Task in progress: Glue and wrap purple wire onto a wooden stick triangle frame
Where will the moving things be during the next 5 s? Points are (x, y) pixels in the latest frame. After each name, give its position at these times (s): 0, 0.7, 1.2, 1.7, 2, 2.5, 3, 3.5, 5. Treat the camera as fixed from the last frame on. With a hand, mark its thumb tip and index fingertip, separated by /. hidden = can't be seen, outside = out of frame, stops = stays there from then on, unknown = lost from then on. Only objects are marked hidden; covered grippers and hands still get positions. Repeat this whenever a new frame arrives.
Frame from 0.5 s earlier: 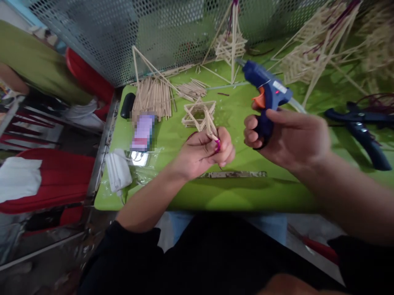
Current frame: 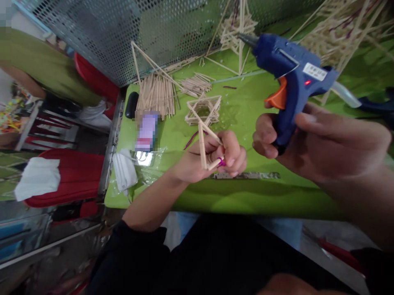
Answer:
blue hot glue gun: (297, 75) (271, 100) (266, 104) (298, 88) (304, 81) (277, 94) (277, 118) (274, 127) (277, 125)
small wooden stick triangle: (209, 146) (233, 132) (234, 132) (244, 118) (213, 100) (199, 97) (204, 97) (209, 100) (211, 102)
knotted purple wire: (222, 162) (239, 148) (239, 149) (241, 137) (216, 116) (206, 109) (211, 110) (216, 113) (217, 115)
left hand: (235, 149)/(221, 159) (240, 139)/(242, 154) (244, 140)/(246, 154) (238, 129)/(239, 141) (210, 110)/(215, 124) (201, 106)/(207, 119) (205, 108)/(210, 122) (210, 109)/(215, 125) (211, 111)/(215, 131)
right hand: (289, 120)/(282, 122) (242, 143)/(256, 131) (242, 140)/(251, 132) (260, 113)/(274, 120) (269, 111)/(269, 99) (264, 113)/(266, 119) (255, 128)/(249, 137) (251, 136)/(252, 144) (252, 136)/(258, 143)

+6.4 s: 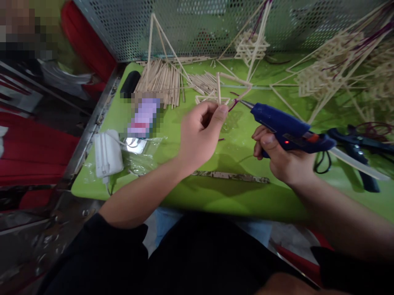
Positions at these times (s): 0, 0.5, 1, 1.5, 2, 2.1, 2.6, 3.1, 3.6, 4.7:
blue hot glue gun: (286, 130) (287, 131) (285, 133) (298, 126) (309, 110) (311, 109) (312, 109) (320, 109) (314, 127) (302, 131)
small wooden stick triangle: (231, 89) (231, 93) (234, 95) (240, 97) (260, 132) (266, 140) (259, 140) (255, 134) (242, 104) (242, 105)
knotted purple wire: (233, 106) (232, 108) (234, 112) (235, 117) (247, 131) (254, 133) (252, 127) (253, 125) (234, 99) (237, 105)
left hand: (235, 101)/(223, 124) (228, 100)/(226, 119) (231, 102)/(229, 123) (232, 104)/(232, 125) (250, 134)/(246, 132) (245, 138)/(247, 131) (248, 139)/(255, 116) (261, 131)/(242, 133) (235, 106)/(229, 113) (242, 113)/(231, 117)
right hand: (259, 135)/(258, 145) (260, 136)/(257, 144) (259, 138)/(255, 145) (270, 127)/(261, 133) (278, 116)/(274, 123) (275, 121)/(273, 124) (263, 129)/(273, 125) (277, 118)/(281, 122) (282, 136)/(268, 138) (272, 137)/(268, 149)

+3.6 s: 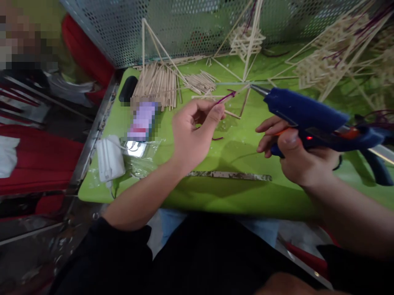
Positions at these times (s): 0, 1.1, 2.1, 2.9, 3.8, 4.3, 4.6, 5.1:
blue hot glue gun: (311, 121) (300, 126) (293, 126) (288, 126) (292, 124) (292, 123) (303, 120) (329, 103)
small wooden stick triangle: (235, 102) (235, 103) (234, 103) (240, 105) (238, 106) (238, 108) (236, 104) (242, 109)
knotted purple wire: (227, 98) (229, 103) (229, 100) (229, 99) (229, 101) (230, 102) (229, 101) (238, 116)
left hand: (227, 105)/(223, 112) (234, 111)/(225, 116) (230, 107)/(224, 115) (227, 105)/(223, 114) (229, 105)/(222, 115) (232, 107)/(223, 116) (232, 108)/(224, 115) (237, 123)/(238, 116)
right hand: (278, 133)/(265, 135) (269, 134)/(266, 146) (263, 135)/(264, 145) (263, 132)/(265, 143) (264, 132)/(263, 141) (263, 130)/(263, 140) (272, 125)/(267, 139) (286, 108)/(279, 113)

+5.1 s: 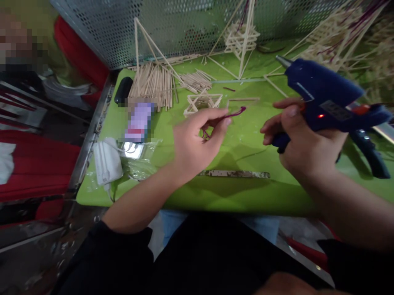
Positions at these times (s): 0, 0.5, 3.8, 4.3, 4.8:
blue hot glue gun: (323, 98) (334, 95) hidden hidden (294, 124)
small wooden stick triangle: (237, 107) (252, 113) (223, 93) stops
knotted purple wire: (233, 114) (249, 129) (232, 104) stops
left hand: (232, 121)/(233, 114) (234, 133)/(247, 128) (238, 110)/(217, 119) stops
right hand: (281, 104)/(275, 110) (266, 114)/(275, 110) unknown

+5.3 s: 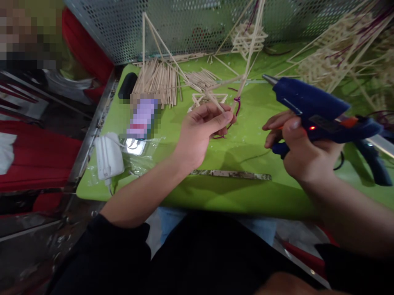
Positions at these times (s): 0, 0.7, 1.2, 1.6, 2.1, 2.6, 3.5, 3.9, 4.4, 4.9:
blue hot glue gun: (313, 111) (265, 105) stops
small wooden stick triangle: (228, 94) (227, 97) (226, 95) (245, 110) (245, 110) (249, 113) (255, 119) (256, 124) (250, 113) (248, 113)
knotted purple wire: (238, 105) (236, 108) (238, 108) (253, 122) (254, 136) (258, 127) (260, 130) (261, 133) (257, 126) (253, 128)
left hand: (240, 108)/(227, 114) (236, 112)/(230, 117) (236, 113)/(231, 119) (255, 129)/(237, 133) (253, 128)/(236, 133) (255, 130)/(238, 135) (258, 134)/(247, 138) (257, 140)/(247, 143) (253, 128)/(235, 135) (243, 127)/(234, 133)
right hand: (285, 118)/(273, 132) (262, 111)/(263, 112) (275, 108)/(280, 100) (248, 137)/(244, 128) (247, 136)/(256, 134) (257, 130)/(254, 136) (253, 131)/(257, 138) (254, 132)/(257, 137) (249, 137)/(257, 141) (250, 140)/(256, 142)

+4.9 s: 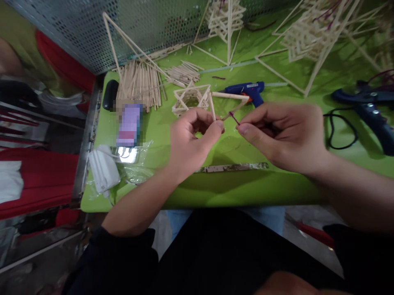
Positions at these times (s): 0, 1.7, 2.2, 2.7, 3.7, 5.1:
small wooden stick triangle: (227, 104) (224, 110) (230, 115) (233, 119) (237, 123) (237, 116)
knotted purple wire: (235, 119) (244, 110) (253, 111) (248, 121) (239, 140) (242, 128)
left hand: (225, 119)/(217, 127) (217, 126)/(214, 130) (222, 132)/(220, 135) (228, 135)/(223, 138) (235, 140)/(226, 144) (237, 135)/(226, 141)
right hand: (233, 133)/(240, 134) (271, 96)/(256, 88) (275, 94)/(273, 86) unknown

